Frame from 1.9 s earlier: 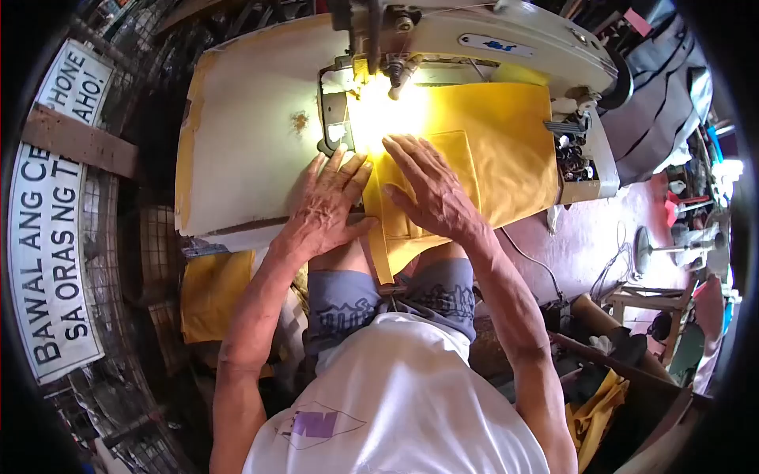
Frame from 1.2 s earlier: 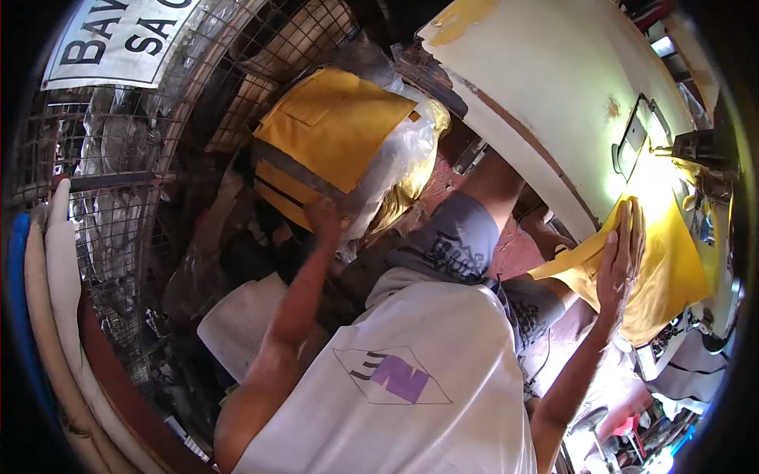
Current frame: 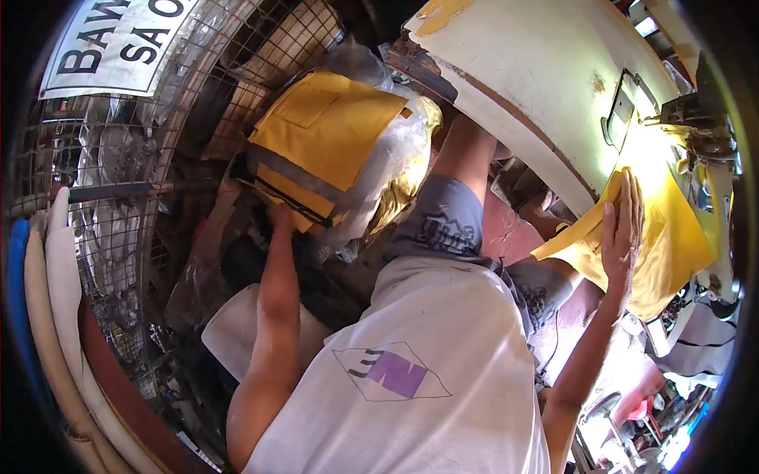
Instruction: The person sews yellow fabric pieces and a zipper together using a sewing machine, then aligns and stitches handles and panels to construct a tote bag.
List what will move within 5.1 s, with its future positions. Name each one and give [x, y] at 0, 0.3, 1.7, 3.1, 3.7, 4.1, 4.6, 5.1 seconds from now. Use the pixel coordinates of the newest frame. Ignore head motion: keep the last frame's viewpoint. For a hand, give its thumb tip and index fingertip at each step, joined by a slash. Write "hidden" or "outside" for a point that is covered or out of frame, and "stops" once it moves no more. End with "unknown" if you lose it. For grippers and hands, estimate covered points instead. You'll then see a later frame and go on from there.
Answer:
large yellow fabric panel with pocket: [654, 236] [660, 241] [725, 268] stops
yellow strip with black zipper: [288, 199] [249, 168] [661, 252] [670, 274] [689, 309] [671, 310] [659, 312] [643, 333]
left hand: [283, 198]/[280, 198] [235, 155]/[229, 147] [593, 269]/[601, 252] [660, 244]/[664, 219] [661, 292]/[697, 246] [649, 288]/[683, 265] [633, 256]/[639, 246] [609, 287]/[610, 282]

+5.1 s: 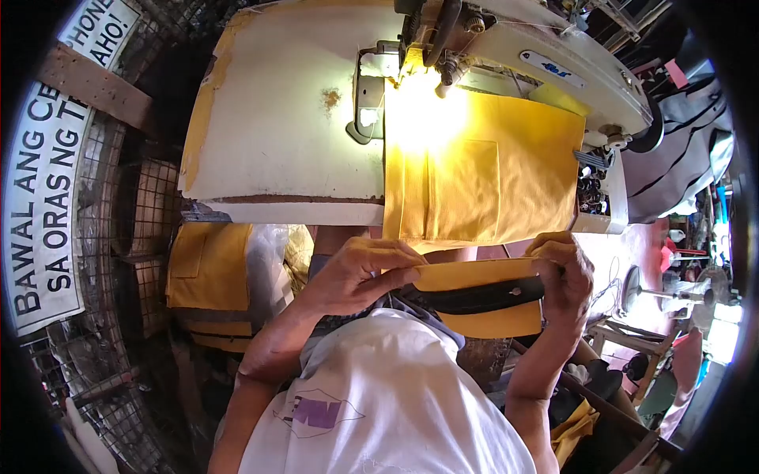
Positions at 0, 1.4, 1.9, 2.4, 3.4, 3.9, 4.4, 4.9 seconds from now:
large yellow fabric panel with pocket: [484, 166] [480, 154] [477, 147] [470, 144] [471, 142] [487, 148] [487, 154] [494, 155]
yellow strip with black zipper: [477, 296] [468, 191] [447, 173] [438, 176] [442, 175] [434, 191] [428, 193] [432, 177]
left hand: [416, 277]/[417, 270] [398, 195]/[392, 182] [385, 198]/[389, 171] [388, 200]/[396, 179] [389, 212]/[399, 189] [392, 210]/[398, 184] [398, 202]/[399, 186] [399, 163]/[402, 142]
right hand: [534, 258]/[538, 252] [492, 220]/[491, 196] [470, 212]/[463, 185] [460, 210]/[450, 186] [457, 212]/[444, 188] [444, 315]/[455, 242] [419, 171]/[418, 142] [418, 146]/[418, 122]

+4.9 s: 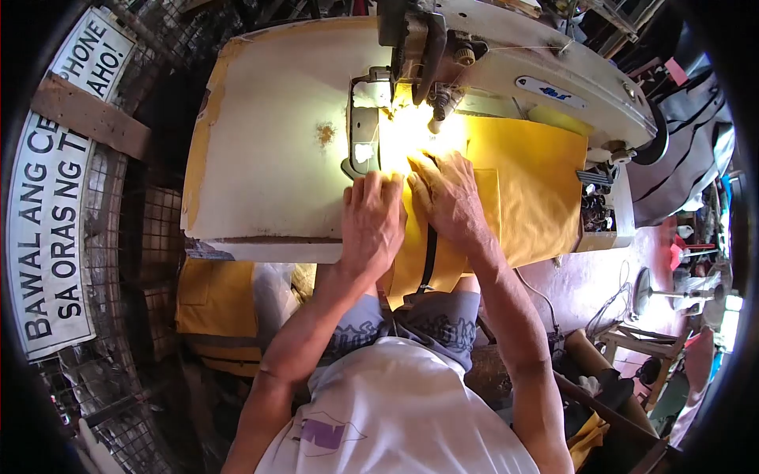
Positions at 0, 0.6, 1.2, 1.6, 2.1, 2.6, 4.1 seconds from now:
yellow strip with black zipper: [429, 213] [433, 212] [432, 205] [432, 203] [432, 205] [433, 210] [425, 191]
left hand: [396, 201]/[398, 179] [400, 200]/[401, 187] [396, 213]/[396, 195] [397, 218]/[402, 195] [399, 213]/[397, 191] [393, 186]/[390, 174] [391, 183]/[395, 158]
right hand: [415, 182]/[414, 157] [411, 181]/[411, 158] [416, 128]/[427, 125] [414, 124]/[420, 123] [416, 202]/[412, 174] [417, 199]/[414, 176] [412, 210]/[404, 178]

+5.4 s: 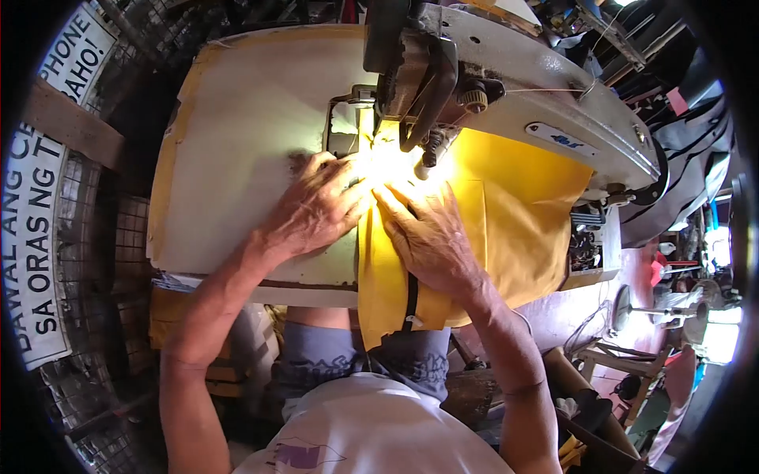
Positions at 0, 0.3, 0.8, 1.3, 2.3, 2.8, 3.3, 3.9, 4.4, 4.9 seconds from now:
large yellow fabric panel with pocket: [480, 211] [478, 211] [484, 231] [481, 239] [479, 248] [475, 254] [470, 256] [470, 255] [472, 243] [473, 232]
yellow strip with black zipper: [409, 237] [408, 235] [414, 237] [410, 242] [409, 260] [407, 260] [407, 261] [407, 262] [406, 256] [406, 248]
left hand: [364, 206]/[372, 184] [361, 198]/[367, 176] [363, 218]/[367, 195] [366, 247]/[365, 218] [351, 277]/[354, 246] [359, 304]/[359, 272] [358, 309]/[364, 286] [359, 312]/[363, 290] [360, 228]/[368, 204] [358, 227]/[372, 205]
right hand: [394, 225]/[384, 190] [392, 208]/[382, 176] [397, 289]/[398, 266] [383, 317]/[386, 281] [417, 307]/[407, 282] [384, 323]/[379, 297] [381, 329]/[374, 294] [365, 346]/[372, 298] [364, 324]/[366, 293] [367, 323]/[368, 294]

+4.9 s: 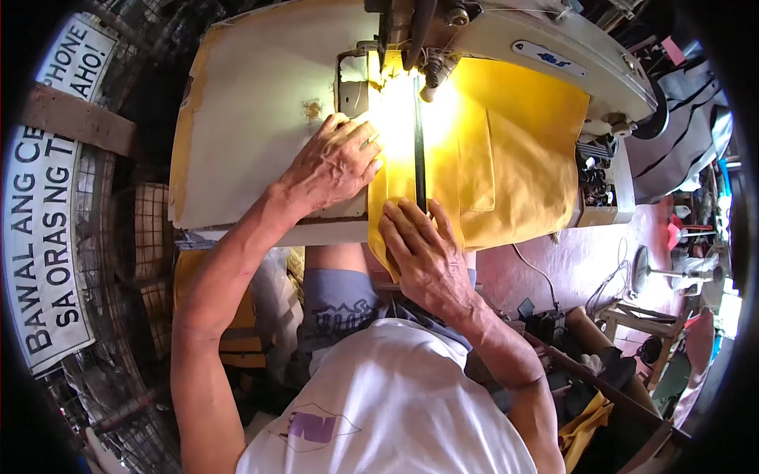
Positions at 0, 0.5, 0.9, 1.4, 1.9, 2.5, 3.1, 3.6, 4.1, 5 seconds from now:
large yellow fabric panel with pocket: [482, 152] [488, 158] [490, 156] [487, 159] [493, 161] [492, 159] [491, 156] [497, 158] [492, 163] [481, 144]
yellow strip with black zipper: [420, 172] [423, 166] [423, 166] [422, 164] [419, 166] [416, 164] [418, 162] [426, 165] [425, 167] [425, 157]
left hand: [373, 158]/[384, 136] [356, 162]/[384, 135] [380, 141]/[386, 133] [372, 157]/[387, 139] [365, 155]/[384, 133] [364, 158]/[381, 133] [361, 153]/[381, 132] [374, 159]/[389, 133] [378, 161]/[387, 138] [379, 153]/[382, 137]
right hand: [389, 250]/[387, 219] [412, 243]/[404, 203] [407, 251]/[394, 212] [514, 245]/[504, 235] [497, 217]/[502, 198] [444, 137]/[446, 114] [441, 139]/[443, 114] [499, 229]/[499, 190] [604, 230]/[594, 208] [484, 217]/[480, 172]

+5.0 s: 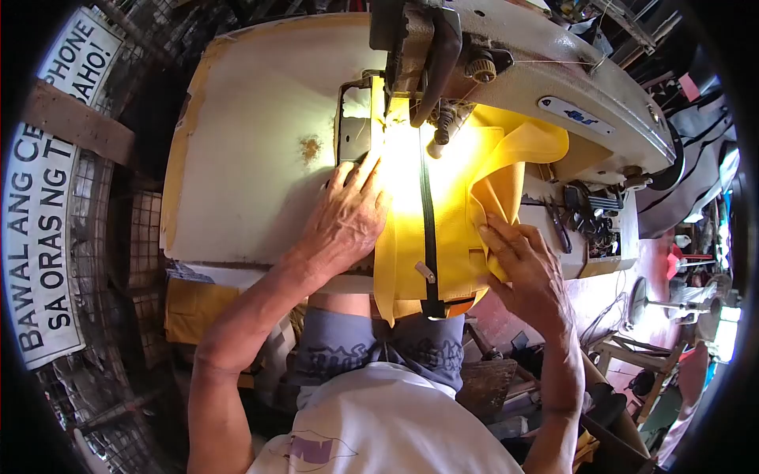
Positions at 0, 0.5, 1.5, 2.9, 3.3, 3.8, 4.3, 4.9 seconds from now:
large yellow fabric panel with pocket: [489, 201] [479, 199] [481, 171] [484, 175] [494, 163] [492, 175] stops
yellow strip with black zipper: [427, 211] [424, 203] [425, 177] [429, 166] [429, 182] [426, 179] [426, 185] [426, 186]
left hand: [378, 203]/[383, 186] [380, 218]/[386, 192] [375, 209]/[388, 182] [364, 176]/[390, 163] [373, 220]/[396, 204] [361, 227]/[391, 202] [368, 260]/[389, 240] [367, 244]/[387, 226]
right hand: [484, 277]/[485, 231] [403, 296]/[408, 243] [404, 244]/[408, 198] [447, 250]/[449, 230] [499, 210]/[494, 190] [399, 261]/[405, 221] [403, 282]/[407, 256] [403, 276]/[400, 248]

